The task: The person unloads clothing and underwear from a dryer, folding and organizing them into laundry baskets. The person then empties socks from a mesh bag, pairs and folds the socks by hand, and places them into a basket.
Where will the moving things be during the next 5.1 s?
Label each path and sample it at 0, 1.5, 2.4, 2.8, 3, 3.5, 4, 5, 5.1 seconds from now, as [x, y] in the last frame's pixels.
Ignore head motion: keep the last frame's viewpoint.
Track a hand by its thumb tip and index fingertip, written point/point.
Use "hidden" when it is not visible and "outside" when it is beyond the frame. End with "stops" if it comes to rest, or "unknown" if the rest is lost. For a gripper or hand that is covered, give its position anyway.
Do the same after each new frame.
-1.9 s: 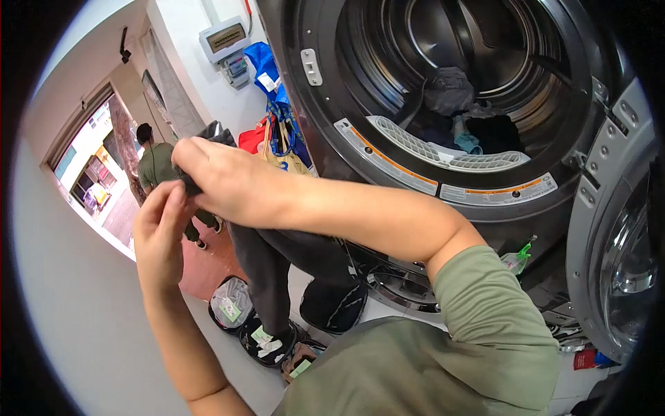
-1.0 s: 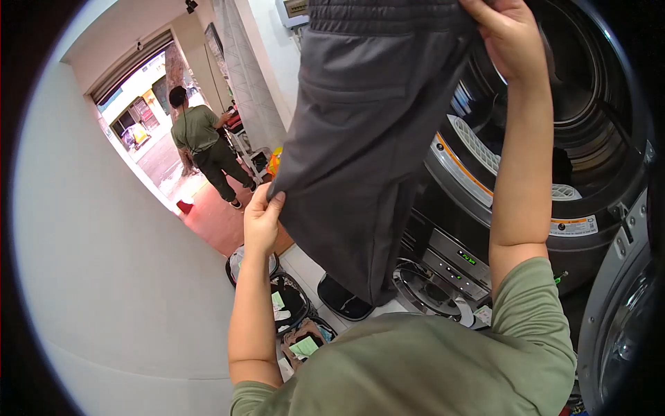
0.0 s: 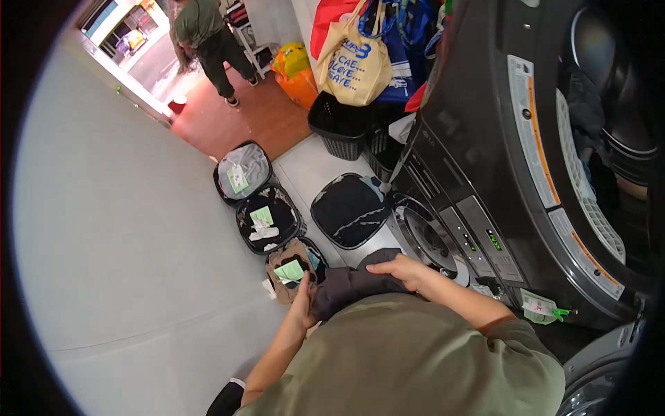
dark gray pants: [353, 283] [350, 210] [359, 231] stops
light blue underwear: hidden hidden [587, 166] [628, 139] hidden [373, 198] [345, 217] stops
black underwear with gray waistband: hidden hidden hidden hidden hidden hidden hidden [629, 155] [596, 148]
left hand: [311, 272]/[327, 281] [341, 264]/[338, 262] [336, 234]/[338, 234] [406, 210]/[411, 205] [563, 210]/[583, 125] [322, 193]/[309, 185] [321, 252]/[316, 231] [437, 197]/[451, 165] [541, 246]/[561, 142]
right hand: [369, 267]/[364, 265] [341, 224]/[334, 204] [583, 178]/[582, 153] unknown

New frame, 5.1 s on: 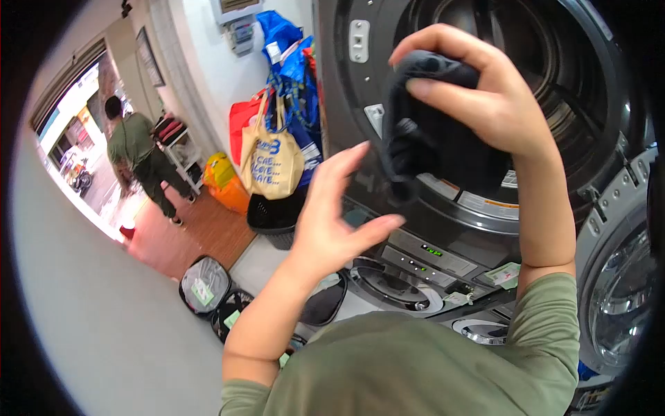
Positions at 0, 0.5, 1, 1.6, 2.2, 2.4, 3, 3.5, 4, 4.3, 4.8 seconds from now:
black underwear with gray waistband: [442, 130] [323, 265] [286, 262] [316, 279] stops
navy blue shirt: [452, 132] [452, 132] [452, 132] [452, 132] [457, 117] [454, 68] [271, 182] [246, 269] [301, 235] [276, 188] [380, 281]
left hand: [393, 216]/[367, 153] [258, 239]/[265, 230] [230, 283]/[222, 279] [286, 326]/[279, 316] [314, 302]/[311, 290] [322, 248]/[309, 223] [173, 217]/[170, 202] [201, 170]/[191, 147] [231, 303]/[234, 289] [195, 274]/[181, 251] [218, 350]/[213, 340]
right hand: [419, 86]/[405, 63] [380, 273]/[353, 267] [339, 218]/[339, 216] [377, 212]/[377, 204] [454, 87]/[457, 83] [471, 24]/[451, 17] [364, 61]/[360, 64] [250, 292]/[265, 255] [326, 113]/[324, 107] [393, 81]/[376, 83] [461, 193]/[442, 184]

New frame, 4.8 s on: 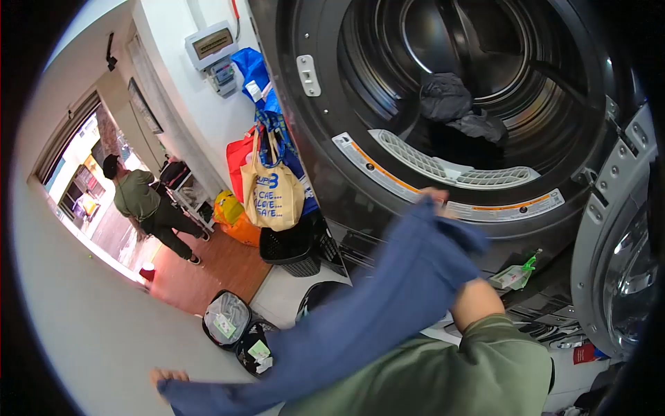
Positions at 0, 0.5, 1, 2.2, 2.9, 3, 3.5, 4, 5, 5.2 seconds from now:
navy blue shirt: [364, 307] [325, 315] [274, 334] [339, 317] stops
black underwear with lettered waistband: [464, 149] [464, 149] hidden [451, 141] [397, 106] [365, 154] [316, 233] [280, 294] [315, 303] [320, 323]
left hand: [230, 376]/[226, 368] [234, 346]/[231, 341] [197, 284]/[193, 273] [317, 369]/[312, 362] [300, 302]/[297, 289] [315, 280]/[289, 248] [314, 268]/[295, 250] [221, 289]/[236, 284] [240, 337]/[228, 332] [259, 350]/[251, 345]
right hand: [433, 210]/[415, 202] [387, 255]/[394, 246] [236, 268]/[225, 249] [428, 123]/[428, 98] [392, 75]/[392, 72] [346, 140]/[347, 124] [275, 225]/[281, 201] [314, 244]/[301, 230] [331, 280]/[321, 280] [345, 310]/[342, 311]

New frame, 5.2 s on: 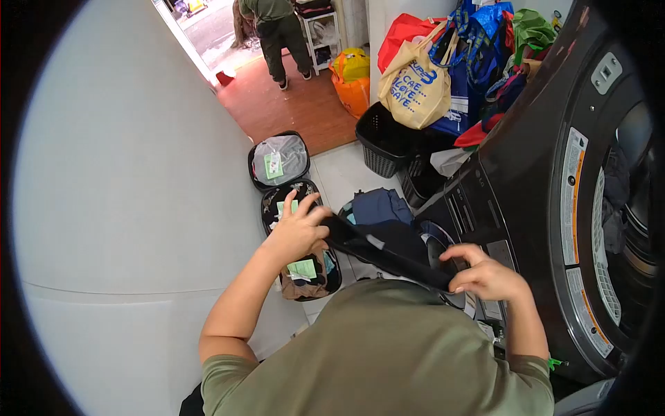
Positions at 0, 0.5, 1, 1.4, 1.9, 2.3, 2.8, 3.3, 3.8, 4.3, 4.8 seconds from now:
black underwear with lettered waistband: [390, 248] [383, 192] [382, 212] stops
white shorts with blue trim: [612, 230] [612, 230] [612, 230] [605, 221] [621, 208] [621, 190] [514, 197] [453, 148] [414, 247] [379, 258] [385, 212]
left hand: [325, 242]/[321, 232] [342, 216]/[336, 204] [348, 274]/[352, 260] [353, 274]/[353, 260] [359, 273]/[361, 260] [582, 273]/[608, 236] [539, 352]/[579, 266] [371, 162]/[364, 117] [308, 281]/[332, 240] [349, 237]/[351, 228] [347, 240]/[338, 232]
right hand: [461, 283]/[461, 283] [446, 212]/[442, 202] [532, 229]/[531, 214] [609, 227]/[611, 219] [632, 184]/[632, 184] unknown

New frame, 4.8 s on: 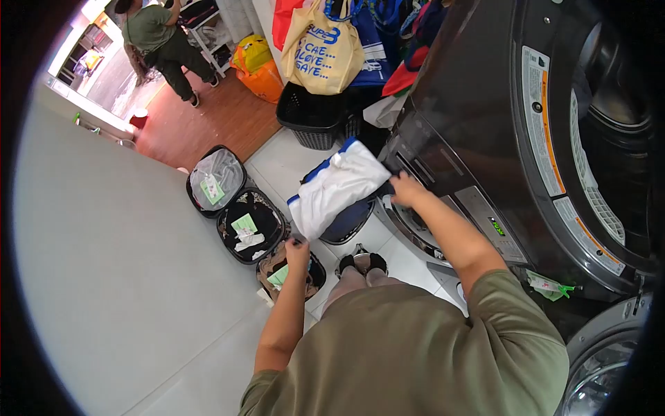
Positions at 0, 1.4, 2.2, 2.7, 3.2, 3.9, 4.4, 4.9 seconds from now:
white underwear: hidden [560, 100] [582, 79] [445, 172] [382, 172] [328, 166] [332, 197] [332, 197]
white mesh laundry bag: hidden [562, 134] [584, 145] [584, 145] [584, 145] [584, 145] [584, 145] [573, 128]
left hand: [307, 241]/[295, 237] [568, 157]/[583, 137] [568, 148]/[588, 140] [589, 176]/[571, 134] [432, 266]/[450, 179] [250, 185]/[255, 176] [312, 258]/[299, 241] [318, 257]/[314, 248]
right hand: [392, 200]/[393, 181] [583, 71]/[574, 62] unknown

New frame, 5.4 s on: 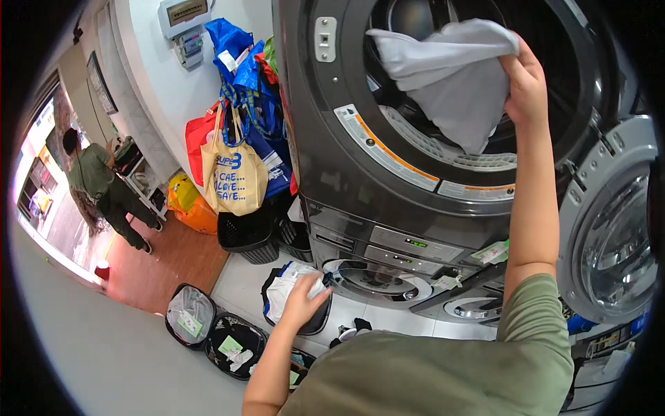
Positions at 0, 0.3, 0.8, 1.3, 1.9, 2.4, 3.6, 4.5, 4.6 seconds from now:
white mesh laundry bag: [457, 81] [390, 227] [272, 369] outside [335, 386] [351, 373] [383, 358] [376, 356] [378, 357]
round metal stool: hidden hidden [362, 343] [362, 343] [362, 343] [376, 361] hidden hidden hidden
left hand: [330, 294]/[320, 275] [427, 242]/[389, 191] [257, 374]/[250, 357] outside [327, 394]/[325, 385] [337, 371]/[343, 365] [375, 354]/[370, 344] [362, 363]/[370, 355] [354, 363]/[360, 356]
right hand: [501, 50]/[490, 34] [381, 237]/[359, 193] [407, 339]/[398, 331] [462, 331]/[458, 326] [435, 351]/[436, 345] [364, 358]/[357, 351] [375, 355]/[372, 350] [390, 338]/[382, 337] [394, 338]/[389, 340]

